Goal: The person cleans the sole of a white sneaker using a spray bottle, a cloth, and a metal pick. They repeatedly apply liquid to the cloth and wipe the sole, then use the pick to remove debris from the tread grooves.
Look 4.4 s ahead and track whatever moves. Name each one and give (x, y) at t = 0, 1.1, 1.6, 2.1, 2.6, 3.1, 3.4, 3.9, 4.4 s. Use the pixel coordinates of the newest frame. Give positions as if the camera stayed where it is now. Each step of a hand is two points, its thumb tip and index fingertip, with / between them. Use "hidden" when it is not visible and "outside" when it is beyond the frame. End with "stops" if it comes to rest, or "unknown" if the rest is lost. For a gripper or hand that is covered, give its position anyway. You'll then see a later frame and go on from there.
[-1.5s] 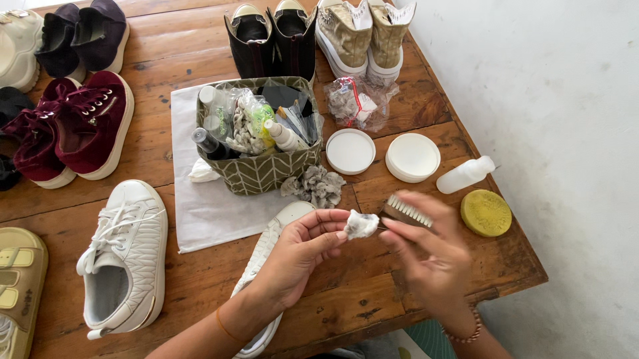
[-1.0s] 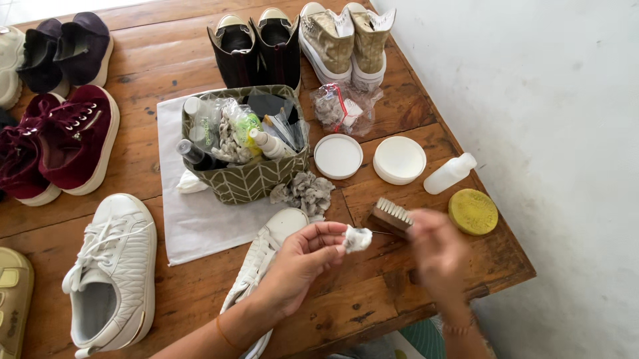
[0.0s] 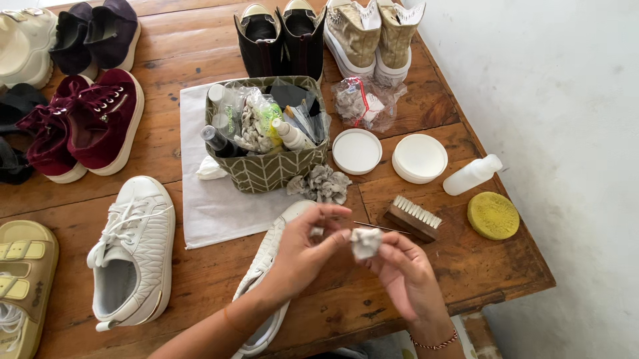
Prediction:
white sneaker: (268, 261) (278, 248) (274, 245) (280, 243) (276, 242) (281, 237) (278, 238) (278, 236) (277, 233)
small stained white cloth wad: (364, 242) (364, 218) (289, 202) (303, 201) (288, 199) (322, 196) (296, 199) (292, 196) (290, 202)
left hand: (349, 235)/(351, 216) (231, 257)/(295, 200) (256, 227)/(310, 177) (274, 162)/(326, 172) (252, 167)/(309, 172) (265, 167)/(315, 172) (262, 168)/(316, 170) (257, 162)/(303, 169) (259, 164)/(303, 169)
right hand: (382, 250)/(377, 244) (372, 241)/(382, 232) (286, 226)/(290, 216) (294, 219)/(294, 218) (280, 220)/(281, 215) (317, 219)/(326, 213) (288, 217)/(287, 214) (290, 220)/(297, 212) (282, 224)/(285, 216)

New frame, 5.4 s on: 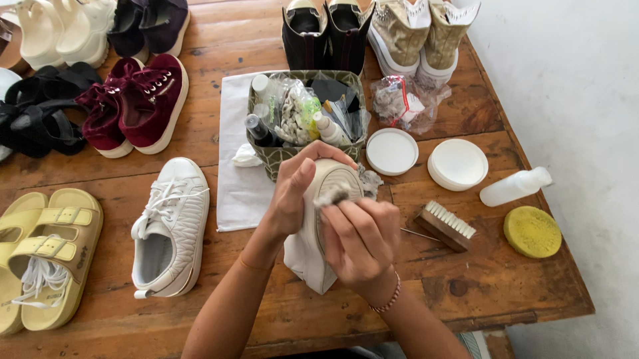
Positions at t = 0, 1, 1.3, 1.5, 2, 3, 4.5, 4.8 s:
white sneaker: (318, 227) (317, 230) (314, 229) (316, 228) (315, 227) (318, 226) (323, 243) (324, 244)
small stained white cloth wad: (332, 195) (352, 199) (332, 214) (332, 215) (340, 220) (360, 218) (365, 201) (363, 200)
left hand: (310, 160)/(354, 162) (299, 161)/(353, 165) (303, 159)/(348, 169) (303, 158)/(346, 166) (301, 158)/(343, 165) (306, 158)/(340, 164) (363, 207)/(346, 199) (363, 205)/(343, 199)
right hand: (325, 209)/(323, 210) (341, 211)/(341, 214) (319, 233)/(321, 226) (321, 233)/(321, 227) (334, 231)/(337, 227) (371, 226)/(367, 219) (420, 242)/(409, 239) (469, 319)/(425, 288)

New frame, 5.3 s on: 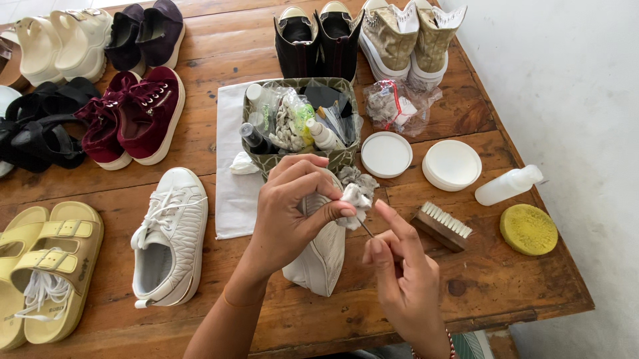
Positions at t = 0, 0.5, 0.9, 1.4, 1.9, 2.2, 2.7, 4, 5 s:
white sneaker: (318, 247) (317, 255) (319, 259) (318, 260) (306, 239) (310, 236) (310, 234) (312, 232) (318, 231)
small stained white cloth wad: (353, 203) (355, 217) (361, 229) (358, 204) (330, 248) (319, 247) (321, 249) (322, 252) (329, 249)
left hand: (354, 207)/(337, 201) (348, 212)/(360, 196) (353, 215)/(355, 210) (341, 209)/(353, 197) (256, 208)/(311, 162) (262, 211)/(320, 176) (259, 211)/(318, 181) (264, 218)/(325, 189) (278, 214)/(333, 189)
right hand: (376, 243)/(378, 204) (376, 236)/(366, 208) (376, 235)/(364, 210) (356, 216)/(363, 195) (327, 250)/(333, 243) (329, 250)/(334, 251) (330, 249)/(336, 254) (332, 248)/(334, 260) (333, 252)/(343, 267)

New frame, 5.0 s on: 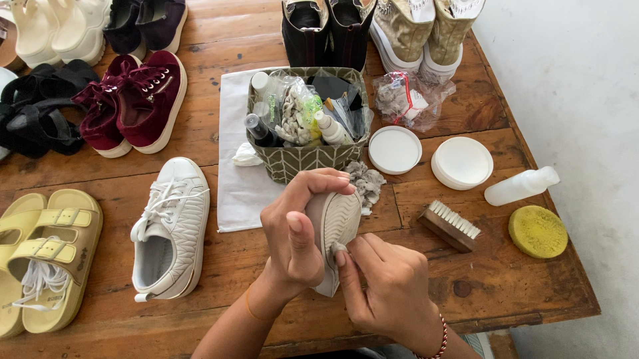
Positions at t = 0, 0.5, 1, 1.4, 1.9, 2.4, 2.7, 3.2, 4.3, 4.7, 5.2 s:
small stained white cloth wad: (337, 250) (337, 249) (335, 249) (328, 245) (330, 244) (328, 230) (329, 226) (328, 228) (378, 216) (346, 207) (335, 201)
left hand: (290, 219)/(345, 189) (288, 216)/(342, 192) (287, 219)/(343, 191) (278, 215)/(338, 187) (269, 214)/(339, 195) (272, 214)/(341, 194) (274, 213)/(338, 194) (280, 215)/(342, 194) (270, 189)/(332, 179) (274, 195)/(337, 183) (285, 199)/(337, 184)
right hand: (342, 254)/(352, 269) (342, 250)/(355, 272) (340, 251)/(351, 271) (329, 249)/(342, 263) (331, 247)/(342, 261) (325, 235)/(342, 247) (329, 232)/(349, 248) (328, 235)/(350, 250) (372, 214)/(371, 229) (343, 213)/(350, 215) (333, 208)/(350, 221)

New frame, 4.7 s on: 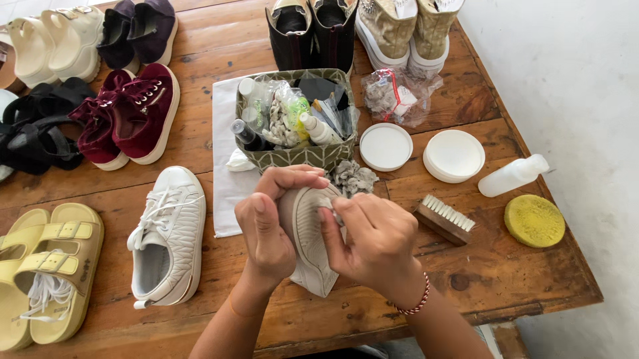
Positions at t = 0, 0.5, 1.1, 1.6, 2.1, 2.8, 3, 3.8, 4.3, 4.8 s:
white sneaker: (310, 235) (305, 237) (301, 233) (301, 235) (312, 234) (334, 241) (337, 241) (326, 242) (316, 236) (310, 238)
small stained white cloth wad: (329, 205) (315, 200) (306, 203) (299, 209) (370, 194) (356, 201) (359, 202) (345, 206) (317, 248) (348, 239)
left hand: (248, 197)/(316, 182) (257, 199)/(316, 183) (256, 191)/(301, 180) (255, 203)/(308, 186) (255, 188)/(307, 170) (295, 230)/(339, 194) (299, 238)/(341, 195) (302, 238)/(337, 196) (259, 263)/(328, 190) (237, 234)/(311, 182)
right hand: (325, 211)/(333, 213) (312, 206)/(331, 218) (304, 209)/(315, 209) (299, 214)/(313, 221) (379, 194)/(368, 215) (364, 207)/(373, 228) (366, 207)/(380, 230) (341, 216)/(363, 236) (311, 259)/(337, 268) (354, 239)/(348, 255)

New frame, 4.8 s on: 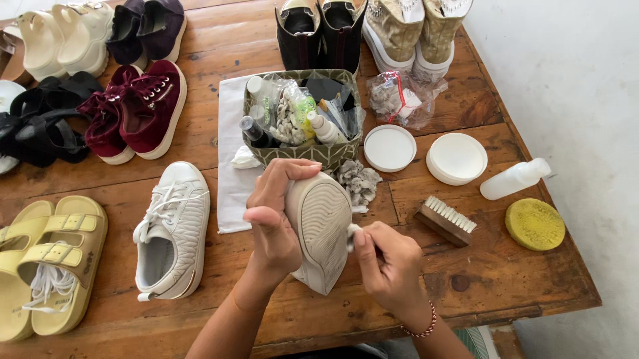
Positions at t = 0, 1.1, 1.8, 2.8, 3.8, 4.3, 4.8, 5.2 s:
small stained white cloth wad: (352, 234) (341, 232) (390, 197) (408, 203) (342, 205) (346, 195) (346, 196) (341, 213)
thin metal pick: hidden hidden hidden (385, 236) (392, 195) (363, 217) (366, 218) (390, 200)
left hand: (250, 221)/(320, 177) (254, 199)/(319, 170) (250, 196)/(317, 172) (247, 196)/(315, 172) (265, 193)/(316, 172) (266, 196)/(313, 176) (281, 197)/(323, 181) (273, 187)/(323, 173)
right hand: (359, 235)/(352, 251) (345, 243)/(335, 253) (385, 206)/(386, 192) (417, 204)/(402, 191) (346, 209)/(347, 203) (348, 200)/(347, 195) (349, 200)/(350, 193) (343, 231)/(342, 223)

